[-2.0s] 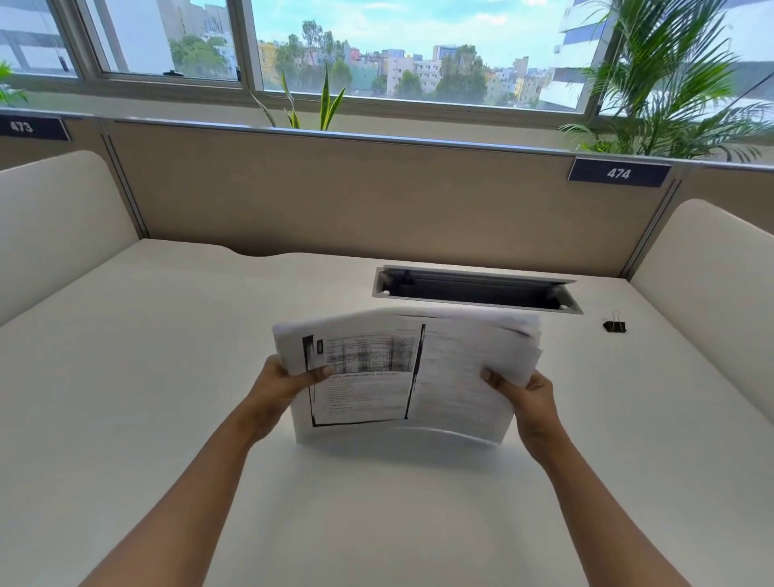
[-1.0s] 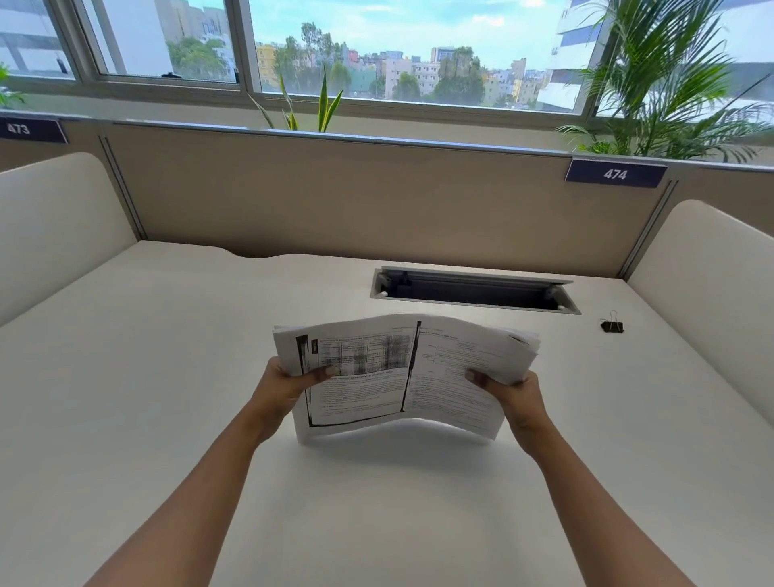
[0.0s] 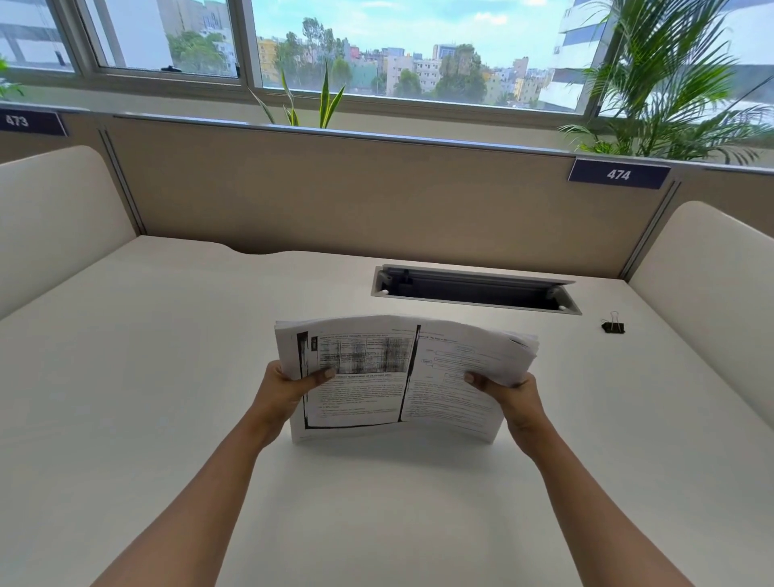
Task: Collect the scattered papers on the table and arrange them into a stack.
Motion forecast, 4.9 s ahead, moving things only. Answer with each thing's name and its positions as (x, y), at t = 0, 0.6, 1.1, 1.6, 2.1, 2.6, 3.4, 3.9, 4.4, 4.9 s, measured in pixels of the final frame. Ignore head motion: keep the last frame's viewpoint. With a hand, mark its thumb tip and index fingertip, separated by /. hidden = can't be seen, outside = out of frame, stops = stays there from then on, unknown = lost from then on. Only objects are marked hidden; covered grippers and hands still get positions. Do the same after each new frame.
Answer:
stack of printed papers: (403, 376) (404, 374) (393, 369) (399, 329) (425, 317) (411, 317) (411, 351) stops
left hand: (335, 373)/(335, 350) (342, 372)/(336, 350) (324, 363)/(325, 345) (344, 357)/(337, 347) (340, 362)/(336, 340) (359, 344)/(362, 325) (382, 352)/(378, 331) (377, 350)/(374, 328) (370, 357)/(370, 335) (369, 364)/(370, 343)
right hand: (470, 384)/(466, 364) (471, 387)/(467, 364) (480, 385)/(475, 371) (451, 369)/(448, 353) (461, 351)/(461, 333) (457, 350)/(453, 336) (441, 367)/(447, 349) (444, 361)/(452, 345) (443, 365)/(449, 346) (438, 371)/(444, 349)

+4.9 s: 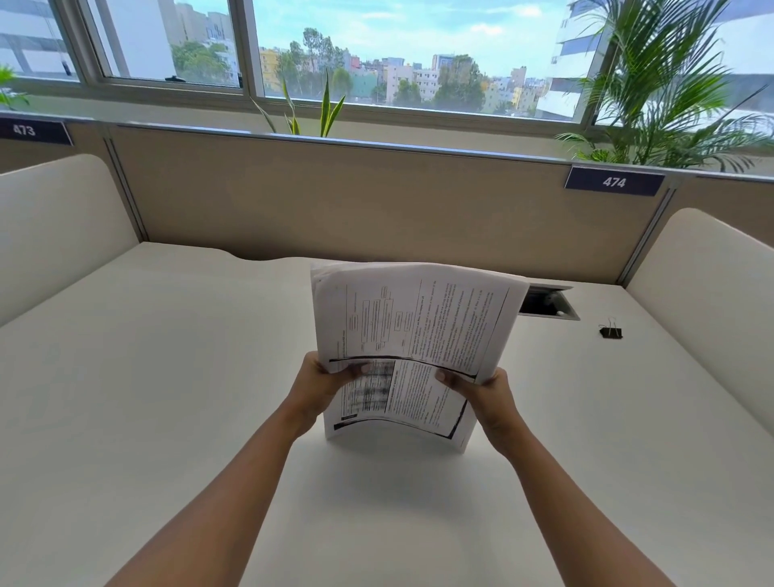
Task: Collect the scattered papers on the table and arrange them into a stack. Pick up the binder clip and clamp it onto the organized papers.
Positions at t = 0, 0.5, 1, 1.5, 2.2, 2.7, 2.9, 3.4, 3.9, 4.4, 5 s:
stack of printed papers: (409, 353) (435, 341) (446, 400) (457, 416) (527, 418) (568, 413) (566, 411) (563, 405) (564, 403) (563, 400) (524, 430)
black binder clip: (611, 332) (611, 332) (611, 332) (611, 332) (611, 332) (611, 332) (611, 332) (611, 332) (610, 325) (609, 319) (540, 332)
left hand: (368, 368)/(370, 347) (349, 385)/(350, 378) (367, 406)/(367, 398) (376, 410)/(377, 400) (451, 381)/(455, 371) (489, 378)/(490, 368) (490, 352)/(490, 350) (492, 340)/(490, 340) (490, 342)/(493, 342) (488, 342)/(490, 341) (442, 370)/(441, 368)
right hand: (437, 374)/(442, 353) (458, 365)/(459, 351) (452, 404)/(464, 400) (490, 440)/(501, 447) (504, 348)/(499, 338) (506, 335)/(500, 335) (501, 338)/(495, 338) (536, 323)/(535, 324) (601, 325)/(612, 309) (603, 324)/(611, 311) (535, 321)/(537, 326)

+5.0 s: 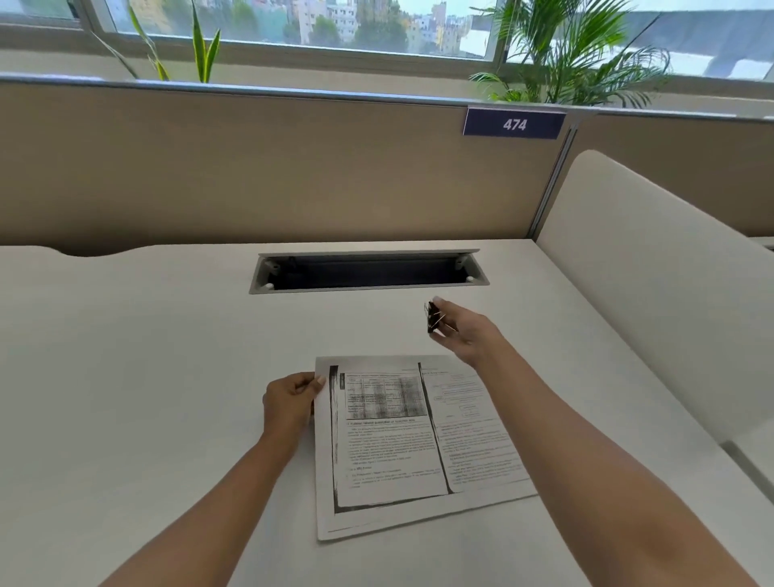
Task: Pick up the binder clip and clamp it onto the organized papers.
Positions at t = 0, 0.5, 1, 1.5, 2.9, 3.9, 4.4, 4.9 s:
stack of printed papers: (423, 433) (352, 516) (313, 541) (307, 549) stops
black binder clip: (433, 317) (309, 453) (280, 487) (255, 469) (266, 467) (264, 438) (263, 417) (203, 447)
left hand: (323, 379)/(324, 374) (230, 454)/(235, 447) (191, 472)/(193, 470) (182, 476)/(188, 470) (182, 475)/(185, 471) (183, 474)/(188, 470) (181, 473)/(189, 469) (179, 476)/(188, 463)
right hand: (428, 303)/(430, 309) (310, 434)/(318, 435) (289, 459)/(293, 464) (281, 463)/(277, 478) (292, 459)/(288, 464) (285, 454)/(287, 446) (292, 419)/(279, 432) (218, 438)/(224, 412)

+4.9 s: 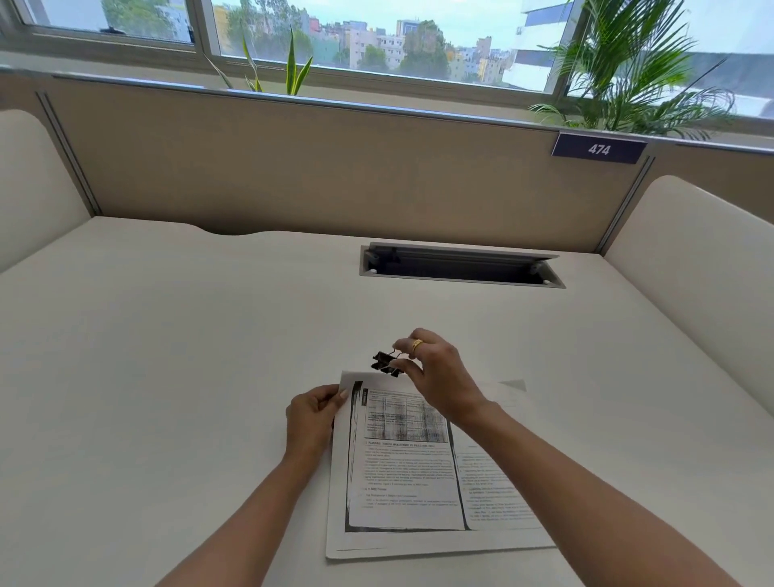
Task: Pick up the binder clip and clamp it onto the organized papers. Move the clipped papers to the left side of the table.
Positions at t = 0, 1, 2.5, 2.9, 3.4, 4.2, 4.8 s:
stack of printed papers: (443, 460) (439, 465) (438, 465) (438, 465) (438, 466) (419, 416) (413, 415)
black binder clip: (387, 363) (357, 371) (352, 371) (349, 372) (352, 373) (323, 345) (317, 344)
left hand: (346, 394)/(349, 387) (348, 383)/(354, 375) (346, 383)/(352, 378) (346, 383)/(351, 377) (347, 384)/(351, 379) (319, 360)/(320, 350) (311, 358)/(312, 356)
right hand: (394, 360)/(394, 343) (366, 361)/(362, 343) (361, 364)/(355, 344) (359, 365)/(353, 344) (360, 368)/(352, 342) (513, 374)/(525, 370) (514, 441)/(504, 430)

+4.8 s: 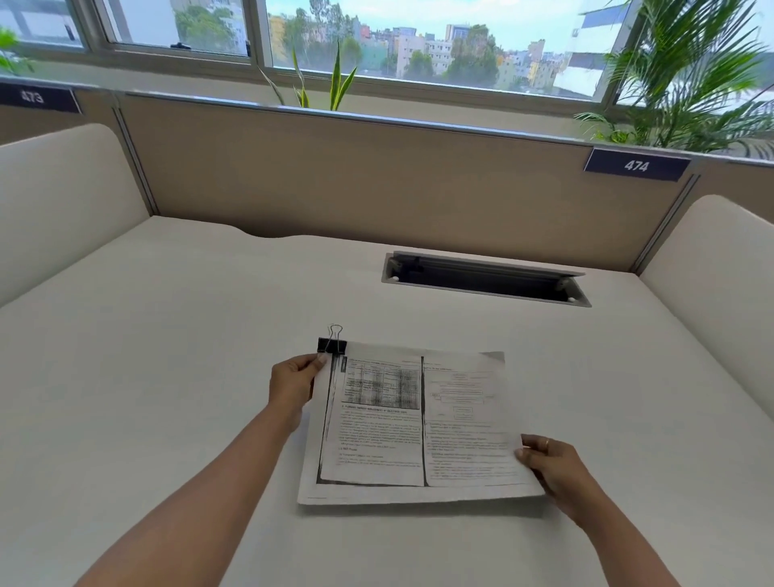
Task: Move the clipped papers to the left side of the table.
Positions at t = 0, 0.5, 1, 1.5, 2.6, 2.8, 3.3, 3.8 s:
stack of printed papers: (417, 421) (383, 390) (261, 325) (174, 281) (135, 275) (126, 272) (122, 270) (117, 268)
black binder clip: (331, 346) (305, 330) (192, 281) (115, 244) (91, 233) (82, 231) stops
left hand: (325, 358)/(327, 357) (276, 397)/(278, 384) (145, 363)/(147, 345) (63, 314)/(64, 299) (129, 293)/(117, 285) (121, 293)/(107, 284) (121, 292)/(104, 285) (120, 291)/(98, 283)
right hand: (516, 457)/(506, 446) (473, 433)/(473, 421) (342, 356)/(348, 346) (249, 304)/(255, 296) (156, 311)/(182, 311) (141, 311)/(174, 307) (140, 314)/(166, 304) (138, 314)/(164, 302)

